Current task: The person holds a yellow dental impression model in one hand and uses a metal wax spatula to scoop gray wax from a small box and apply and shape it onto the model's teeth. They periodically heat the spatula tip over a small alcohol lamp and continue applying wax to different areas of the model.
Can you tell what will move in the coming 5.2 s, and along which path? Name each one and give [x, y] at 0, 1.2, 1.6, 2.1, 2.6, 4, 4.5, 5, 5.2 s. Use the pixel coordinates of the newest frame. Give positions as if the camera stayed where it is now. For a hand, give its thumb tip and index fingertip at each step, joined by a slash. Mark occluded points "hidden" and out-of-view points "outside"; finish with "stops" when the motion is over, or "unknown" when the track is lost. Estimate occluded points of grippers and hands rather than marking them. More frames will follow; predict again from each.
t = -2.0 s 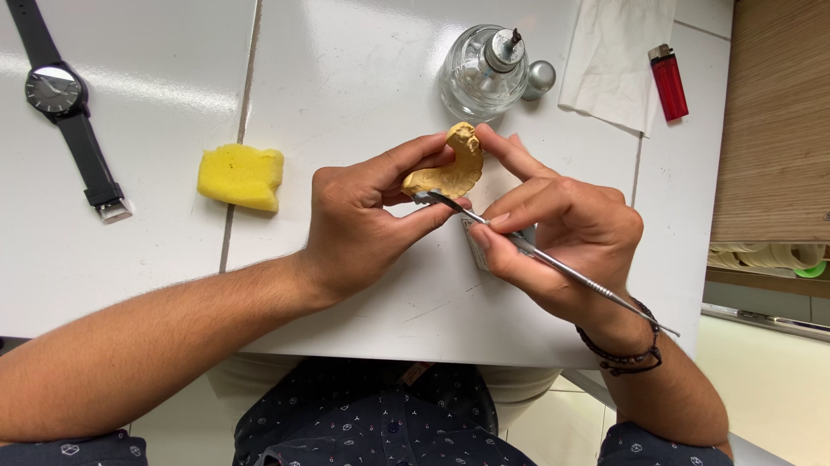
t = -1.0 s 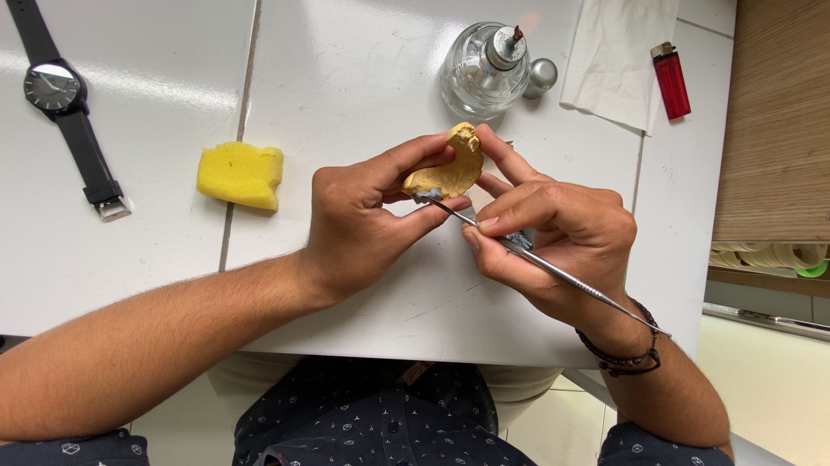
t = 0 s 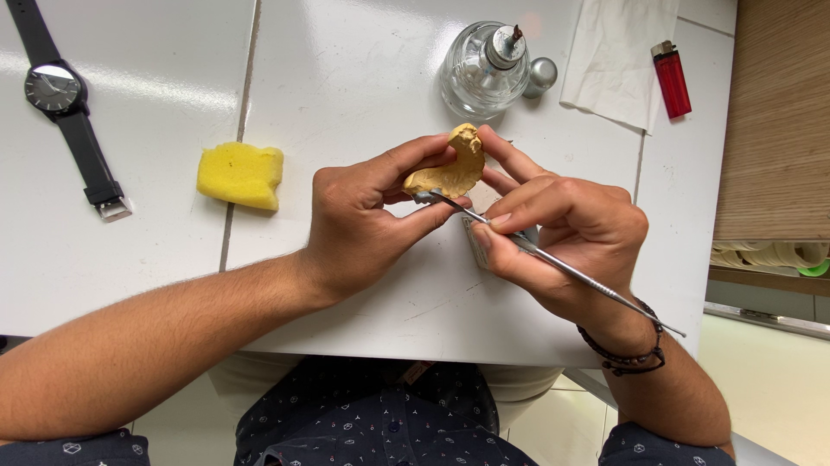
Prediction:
yellow dental model: [455, 170] [465, 193] [463, 196] [444, 158] stops
metal wax spatula: [556, 263] [559, 185] [561, 185] [576, 122] [567, 116] [566, 117] [571, 116] [627, 189] [614, 192]
left hand: [452, 201]/[449, 132] [460, 241]/[461, 108] [452, 233]/[463, 133] [441, 196]/[418, 112] [442, 194]/[418, 111] [440, 188]/[419, 109] stops
right hand: [485, 221]/[504, 224] [489, 168]/[501, 144] [501, 159]/[504, 138] [559, 103]/[573, 97] [556, 109]/[564, 99] [557, 107]/[564, 100] [562, 105]/[571, 95] [560, 212]/[595, 206] [550, 220]/[582, 212]

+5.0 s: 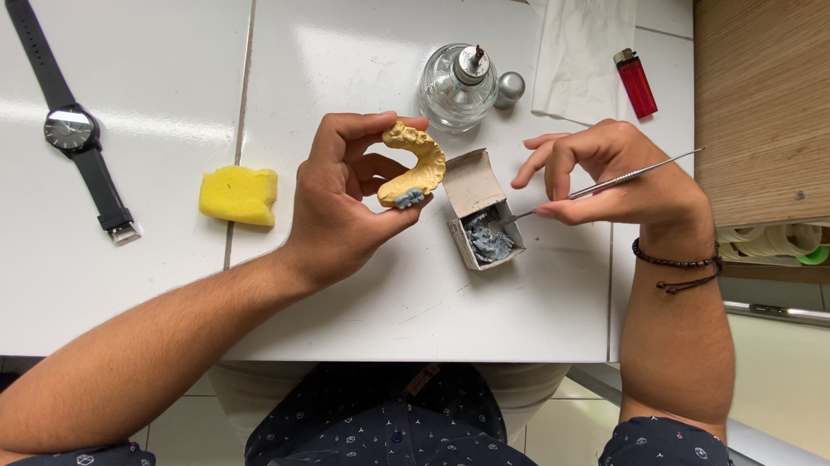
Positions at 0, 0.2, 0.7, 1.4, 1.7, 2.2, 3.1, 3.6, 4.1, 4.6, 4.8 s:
yellow dental model: [423, 170] [422, 169] [422, 170] [430, 183] [430, 186] stops
metal wax spatula: [603, 186] [591, 191] [582, 192] [576, 180] [549, 224] [550, 236] stops
left hand: [424, 197]/[394, 122] [425, 197]/[395, 121] [424, 198]/[394, 121] [431, 207]/[402, 141] [431, 213]/[408, 147] stops
right hand: [543, 213]/[575, 205] [534, 221]/[563, 212] [524, 220]/[555, 213] [532, 173]/[547, 178] [490, 207]/[521, 221] [482, 222]/[517, 232] stops

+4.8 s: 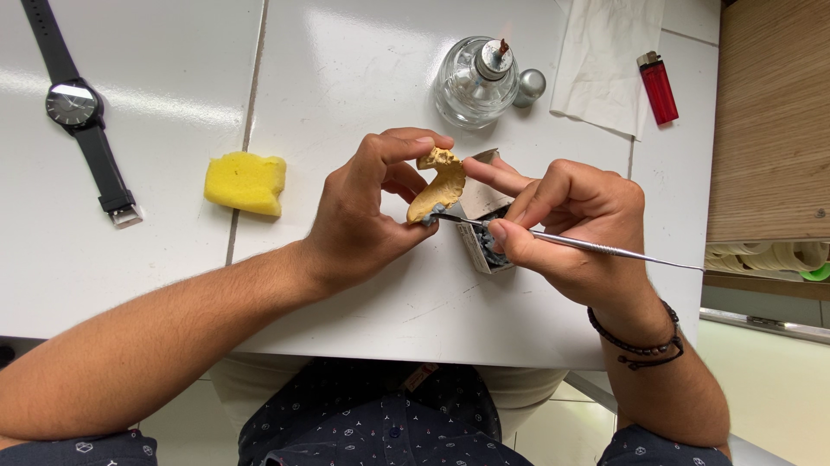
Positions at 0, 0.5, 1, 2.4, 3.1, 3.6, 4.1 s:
right hand: [495, 224]/[526, 236] [495, 221]/[529, 239] [489, 223]/[520, 237] [508, 211]/[538, 229] [496, 225]/[527, 234] stops

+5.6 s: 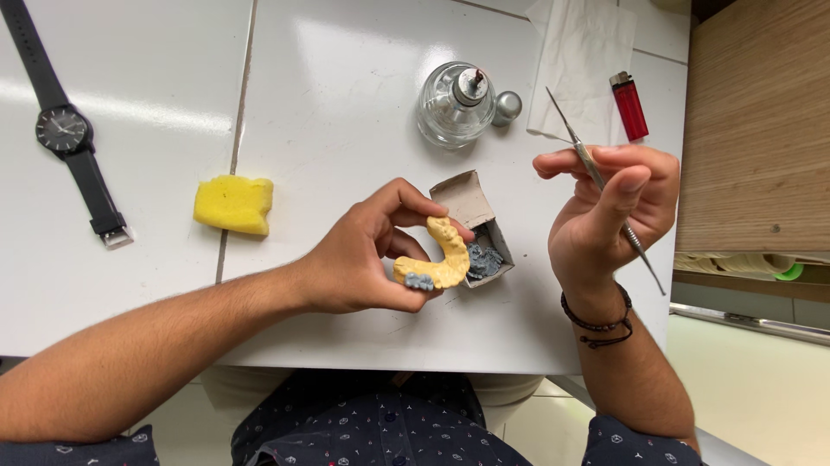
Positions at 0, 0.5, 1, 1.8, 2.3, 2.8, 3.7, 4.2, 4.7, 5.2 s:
yellow dental model: [446, 264] [442, 261] [443, 267] [443, 266] [434, 248] [433, 242] [435, 247] [435, 242] [452, 256] [435, 225]
metal wax spatula: [604, 190] [594, 175] [596, 175] [586, 181] [554, 177] [529, 169] [527, 169] [539, 168] [518, 220] [512, 236]
left hand: [422, 295]/[437, 221] [425, 291]/[436, 221] [423, 300]/[434, 227] [427, 297]/[433, 221] [423, 278]/[414, 205] [422, 271]/[411, 199] [423, 275]/[415, 203] [425, 275]/[416, 200] [432, 286]/[465, 201] [421, 215]/[456, 195]
right hand: [636, 174]/[607, 156] [610, 146]/[594, 146] [606, 147]/[591, 152] [592, 154]/[583, 154] [543, 157]/[550, 147] [515, 166]/[522, 148] [513, 164]/[524, 149] [530, 160]/[539, 145] [469, 280]/[498, 227] [449, 261]/[484, 239]

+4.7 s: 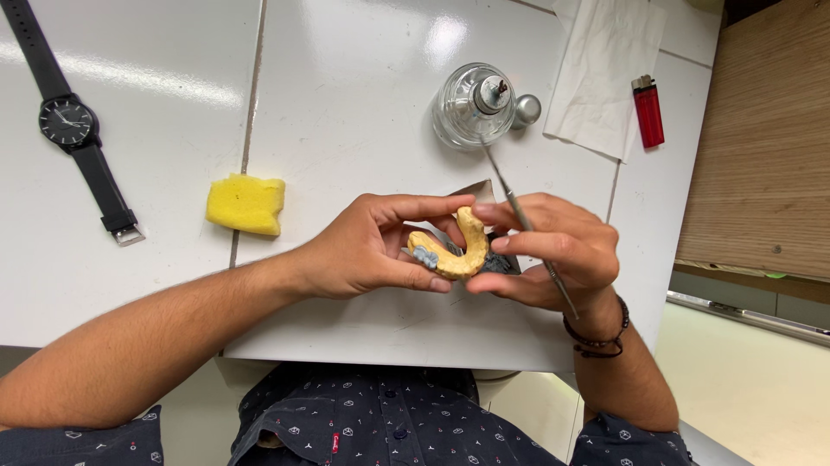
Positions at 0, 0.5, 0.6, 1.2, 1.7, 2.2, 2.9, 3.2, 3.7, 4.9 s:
yellow dental model: [460, 259] [444, 226] [436, 230] [421, 231] [410, 224] [407, 227] [402, 227] [394, 219] [393, 219] [416, 266]
metal wax spatula: [529, 229] [521, 243] [540, 230] [530, 225] [552, 169] [543, 167] [539, 172] [618, 189] [568, 190] [557, 273]
left hand: [439, 287]/[475, 201] [431, 215]/[466, 193] [430, 218]/[468, 195] [415, 212]/[462, 207] [442, 246]/[431, 216] [442, 241]/[425, 214] [434, 232]/[413, 211] [432, 227]/[408, 206] [430, 226]/[407, 204] [433, 280]/[417, 255]
right hand: [476, 285]/[508, 234] [456, 261]/[494, 245] [467, 247]/[503, 229] [502, 236]/[499, 204] [538, 176]/[547, 139] [529, 172]/[536, 138] [526, 173]/[528, 146] [563, 175]/[562, 158] [529, 214]/[534, 221] [505, 279]/[522, 276]

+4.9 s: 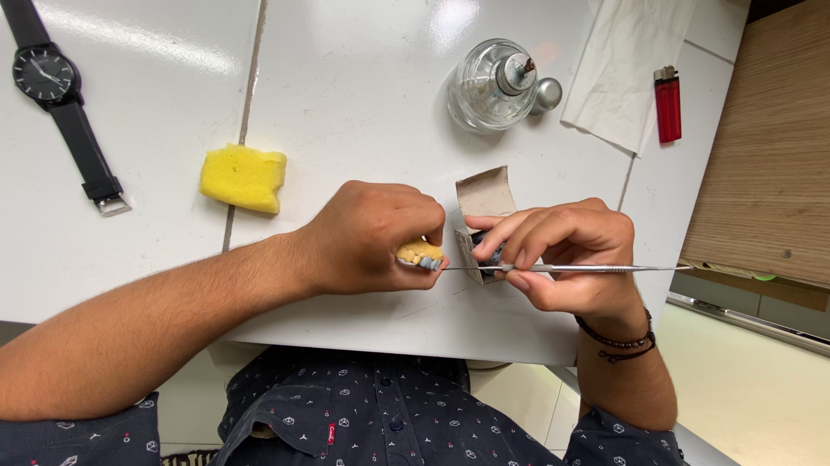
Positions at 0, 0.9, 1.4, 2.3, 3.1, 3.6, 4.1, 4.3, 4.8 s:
yellow dental model: [419, 254] [426, 271] [425, 271] [425, 272] [425, 273] [410, 268] [400, 303] [395, 316] [393, 321]
metal wax spatula: [565, 268] [564, 292] [561, 292] [563, 292] [566, 291] [630, 211] [644, 203] [645, 197] [650, 201]
left hand: [435, 268]/[420, 243] [430, 287]/[434, 257] [429, 287]/[433, 260] [429, 287]/[434, 260] [433, 285]/[434, 262] [430, 308]/[417, 269] [382, 357]/[396, 295] [374, 365]/[391, 306] [368, 371]/[386, 308]
right hand: [511, 271]/[529, 269] [511, 292]/[540, 290] [504, 291]/[535, 292] [505, 291]/[536, 291] [509, 288]/[541, 290] [601, 183]/[618, 190] [622, 170]/[639, 178] stops

